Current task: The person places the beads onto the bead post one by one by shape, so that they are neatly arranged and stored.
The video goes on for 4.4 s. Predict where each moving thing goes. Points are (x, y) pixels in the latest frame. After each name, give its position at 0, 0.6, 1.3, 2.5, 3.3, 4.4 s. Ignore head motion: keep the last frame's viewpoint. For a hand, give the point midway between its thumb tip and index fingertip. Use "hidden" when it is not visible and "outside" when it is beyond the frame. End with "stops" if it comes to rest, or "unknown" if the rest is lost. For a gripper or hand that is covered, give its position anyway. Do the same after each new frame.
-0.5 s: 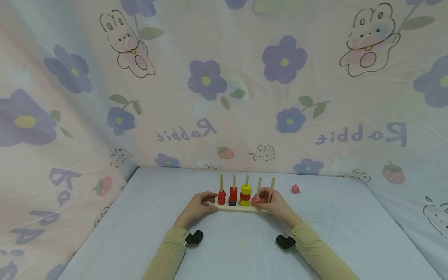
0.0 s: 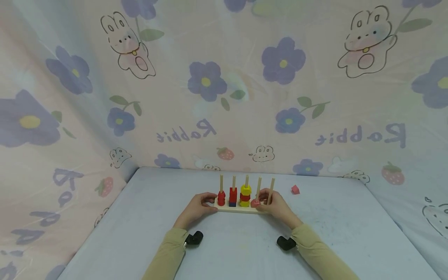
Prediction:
pink triangular bead: (295, 190) (295, 190) (295, 190) (295, 191) (287, 170) (259, 180)
right hand: (258, 203) (274, 195) (298, 187) (298, 192) (288, 171) (261, 180)

